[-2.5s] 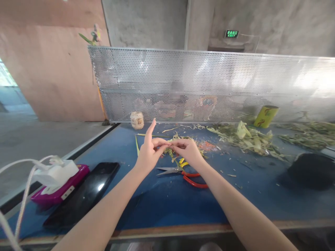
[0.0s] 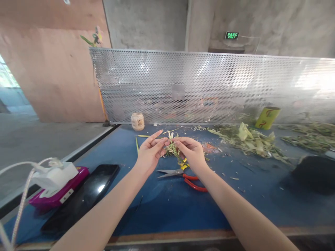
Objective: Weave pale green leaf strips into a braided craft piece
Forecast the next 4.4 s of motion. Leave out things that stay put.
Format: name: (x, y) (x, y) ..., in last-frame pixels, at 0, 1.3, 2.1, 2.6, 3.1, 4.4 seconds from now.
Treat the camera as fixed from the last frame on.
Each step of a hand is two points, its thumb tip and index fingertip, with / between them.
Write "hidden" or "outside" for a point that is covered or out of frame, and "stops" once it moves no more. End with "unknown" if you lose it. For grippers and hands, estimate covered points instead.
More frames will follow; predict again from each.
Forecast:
pale green woven leaf piece: (171, 141) (172, 149) (174, 157) (175, 155) (172, 153) (174, 153)
left hand: (167, 140)/(163, 131) (170, 149)/(170, 143) (176, 168)/(172, 145) (170, 160)/(172, 137) (169, 155)/(167, 130) (169, 155)/(175, 137)
right hand: (176, 142)/(172, 142) (173, 148)/(172, 152) (174, 155)/(173, 155) stops

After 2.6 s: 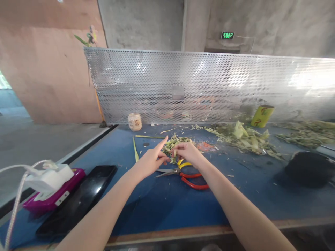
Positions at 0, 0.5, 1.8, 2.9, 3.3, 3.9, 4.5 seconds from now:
left hand: (167, 159)/(169, 137) (166, 155)/(164, 130) (166, 155)/(172, 136) (166, 149)/(159, 127) (168, 152)/(161, 127) (170, 155)/(172, 133) (169, 151)/(158, 128)

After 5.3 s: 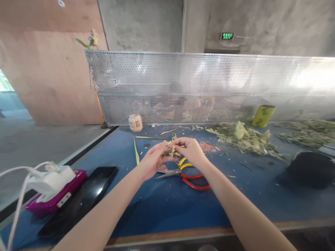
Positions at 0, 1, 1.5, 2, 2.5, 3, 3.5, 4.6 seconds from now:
left hand: (168, 142)/(171, 143) (170, 148)/(169, 138) (172, 150)/(170, 137) (171, 148)/(169, 137) (171, 150)/(167, 134) (168, 143)/(160, 132) (170, 146)/(156, 129) (170, 146)/(165, 133)
right hand: (172, 147)/(171, 147) (172, 150)/(172, 150) (172, 150)/(172, 150) (173, 152)/(174, 144) (176, 151)/(172, 143) (175, 147)/(172, 138) (174, 148)/(168, 143) (173, 147)/(175, 136)

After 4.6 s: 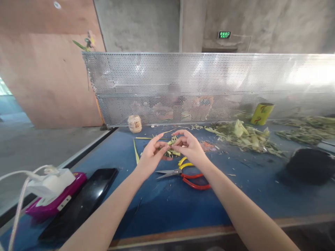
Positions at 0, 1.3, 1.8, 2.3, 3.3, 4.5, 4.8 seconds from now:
left hand: (170, 146)/(164, 133) (170, 149)/(168, 138) (172, 148)/(169, 139) (167, 145)/(165, 137) (171, 149)/(159, 132) (171, 149)/(164, 132) (172, 151)/(167, 135)

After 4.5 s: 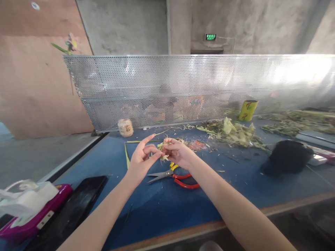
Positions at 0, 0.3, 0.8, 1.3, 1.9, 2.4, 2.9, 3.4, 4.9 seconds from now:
left hand: (160, 152)/(153, 135) (161, 154)/(156, 138) (164, 162)/(161, 149) (159, 152)/(152, 142) (156, 151)/(146, 135) (158, 153)/(143, 131) (158, 152)/(145, 130) (157, 151)/(148, 134) (158, 153)/(156, 154)
right hand: (164, 147)/(166, 142) (165, 146)/(168, 140) (161, 156)/(164, 149) (161, 151)/(164, 146) (161, 150)/(165, 142) (161, 151)/(161, 139) (161, 152)/(160, 140) (160, 155)/(161, 149) (160, 158)/(160, 151)

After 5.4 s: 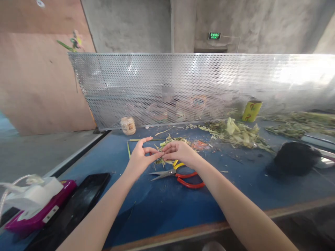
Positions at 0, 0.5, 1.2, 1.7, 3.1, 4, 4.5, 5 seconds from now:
left hand: (162, 152)/(153, 139) (162, 153)/(151, 132) (162, 155)/(157, 133) (165, 158)/(161, 136) (166, 156)/(159, 141) (165, 153)/(157, 141) (165, 154)/(162, 146) (164, 155)/(159, 143)
right hand: (163, 159)/(163, 152) (165, 153)/(166, 148) (166, 154)/(166, 149) (167, 153)/(167, 149) (166, 153)/(162, 139) (166, 150)/(161, 133) stops

